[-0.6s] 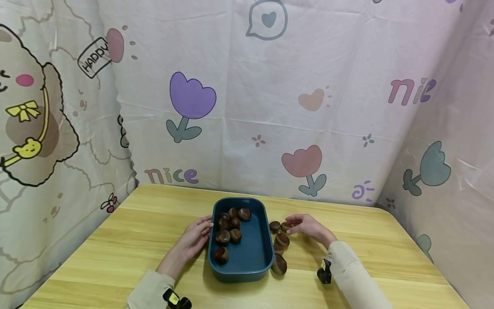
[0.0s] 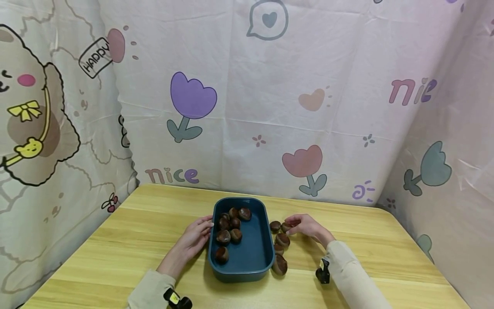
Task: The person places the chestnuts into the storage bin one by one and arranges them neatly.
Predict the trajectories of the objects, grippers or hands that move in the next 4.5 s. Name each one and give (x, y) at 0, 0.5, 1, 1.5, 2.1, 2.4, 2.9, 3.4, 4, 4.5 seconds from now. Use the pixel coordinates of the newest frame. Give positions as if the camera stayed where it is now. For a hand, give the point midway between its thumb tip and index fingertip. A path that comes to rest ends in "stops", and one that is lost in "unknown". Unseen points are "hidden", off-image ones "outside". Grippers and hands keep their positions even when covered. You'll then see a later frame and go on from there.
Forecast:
brown chestnut: (286, 227) (286, 224) (282, 213) (273, 204) (255, 195) (245, 195) (232, 201) (225, 210) stops
right hand: (282, 230) (282, 227) (279, 216) (269, 207) (250, 198) (240, 198) (226, 203) (220, 208) (223, 211) (229, 199)

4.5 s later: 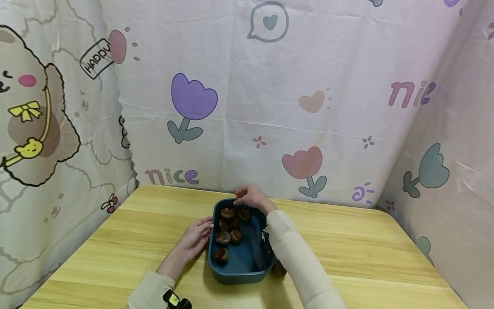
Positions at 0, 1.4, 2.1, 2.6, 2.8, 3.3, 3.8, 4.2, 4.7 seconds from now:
brown chestnut: (284, 240) (284, 240) (284, 239) (284, 240) (284, 239) (286, 235) (287, 225) (280, 214) (265, 204)
right hand: (229, 200) (275, 226) (279, 243) (279, 245) (279, 245) (280, 241) (282, 230) (276, 216) (260, 208)

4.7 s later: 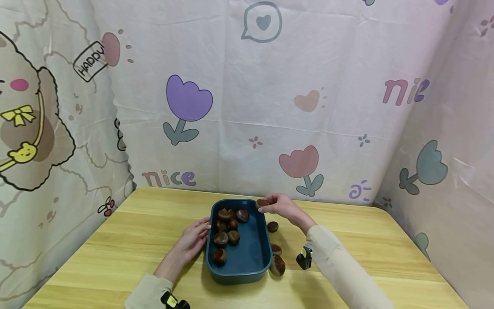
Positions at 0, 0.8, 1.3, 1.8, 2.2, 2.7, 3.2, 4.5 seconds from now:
brown chestnut: (262, 204) (238, 199) (227, 209) (219, 222) (219, 225) (226, 227) stops
right hand: (257, 207) (232, 202) (221, 213) (215, 224) (215, 227) (221, 213) (243, 198) (267, 228)

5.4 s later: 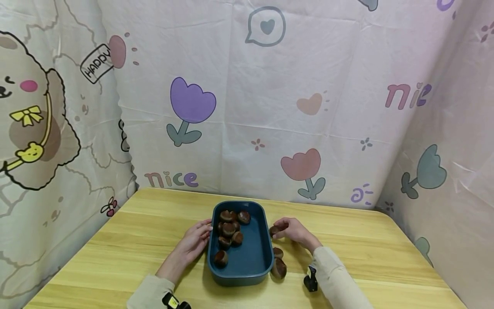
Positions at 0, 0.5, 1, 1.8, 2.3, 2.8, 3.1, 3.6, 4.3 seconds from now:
brown chestnut: (274, 230) (274, 225) (274, 210) (248, 196) (241, 202) (236, 210) (236, 211) (237, 215) (238, 216)
right hand: (269, 234) (269, 229) (269, 214) (242, 198) (235, 204) (231, 211) (233, 212) (232, 211) (237, 202)

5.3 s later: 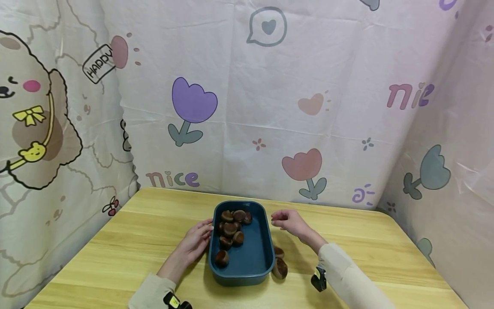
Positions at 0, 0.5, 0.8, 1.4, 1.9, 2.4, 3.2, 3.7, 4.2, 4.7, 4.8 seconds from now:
brown chestnut: (279, 252) (279, 252) (278, 251) (279, 250) (279, 250) (278, 246) (280, 229) (270, 222) (244, 234) (226, 236) (223, 238)
right hand: (268, 222) (271, 249) (273, 252) (273, 253) (273, 254) (272, 252) (276, 232) (266, 227) (239, 237) (221, 240) (218, 241)

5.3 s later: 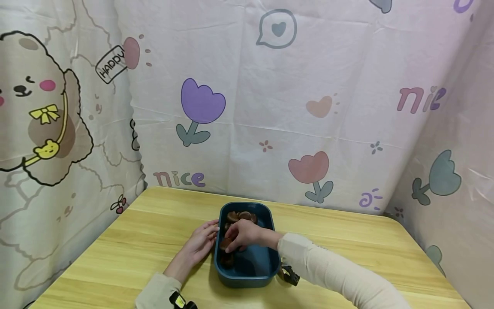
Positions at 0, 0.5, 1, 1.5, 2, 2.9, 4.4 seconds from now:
brown chestnut: (285, 274) (285, 274) (285, 274) (285, 274) (285, 274) (287, 271) (292, 253)
right hand: (220, 248) (225, 247) (234, 238) (250, 238) (270, 242) (282, 275) (288, 260)

